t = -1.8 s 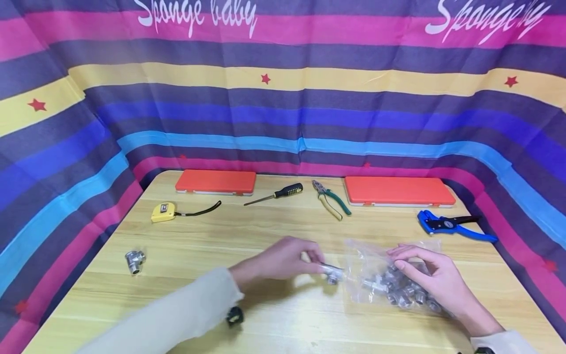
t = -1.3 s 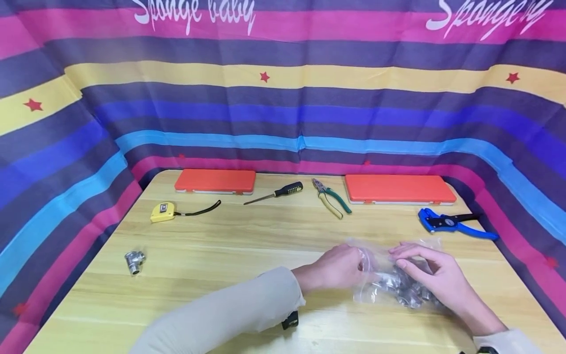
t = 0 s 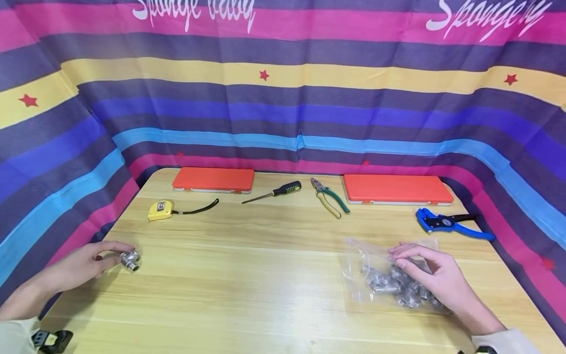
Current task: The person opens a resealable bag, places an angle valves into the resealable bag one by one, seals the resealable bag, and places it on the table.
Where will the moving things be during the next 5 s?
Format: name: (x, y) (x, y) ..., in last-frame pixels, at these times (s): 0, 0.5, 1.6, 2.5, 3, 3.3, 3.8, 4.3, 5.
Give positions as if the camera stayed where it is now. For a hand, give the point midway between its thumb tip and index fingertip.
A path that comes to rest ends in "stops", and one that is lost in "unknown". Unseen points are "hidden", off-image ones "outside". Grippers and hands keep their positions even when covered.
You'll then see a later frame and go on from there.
clear resealable plastic bag: (394, 276) (395, 276) (398, 276) (395, 276) (395, 276) (391, 273) (375, 265) (336, 241) (326, 239)
silver angle valve: (130, 261) (142, 257) (368, 272) hidden hidden hidden hidden hidden hidden
left hand: (122, 255) (128, 260) (357, 279) (360, 286) (367, 309) (363, 307) (318, 262) (295, 211) (285, 209)
right hand: (400, 264) (400, 264) (400, 263) (399, 263) (367, 243) (348, 244) (365, 216) (382, 200) (381, 211)

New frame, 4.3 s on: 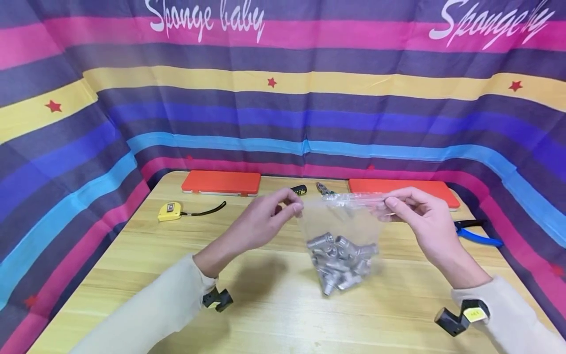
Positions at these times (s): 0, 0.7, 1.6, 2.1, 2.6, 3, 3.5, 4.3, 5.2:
clear resealable plastic bag: (341, 242) (331, 240) (331, 241) (329, 242) (323, 247) (324, 246) stops
right hand: (386, 203) (384, 213) (387, 216) (355, 198) (306, 213) (305, 216) (314, 217) (338, 223) (366, 225)

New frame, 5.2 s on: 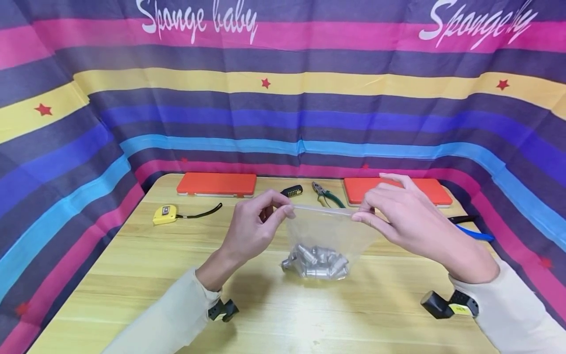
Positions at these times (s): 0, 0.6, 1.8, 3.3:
clear resealable plastic bag: (324, 243) (324, 242) (327, 241) (310, 267)
left hand: (289, 211) (289, 209) (288, 206) (278, 222)
right hand: (361, 223) (371, 223) (384, 222) (338, 226)

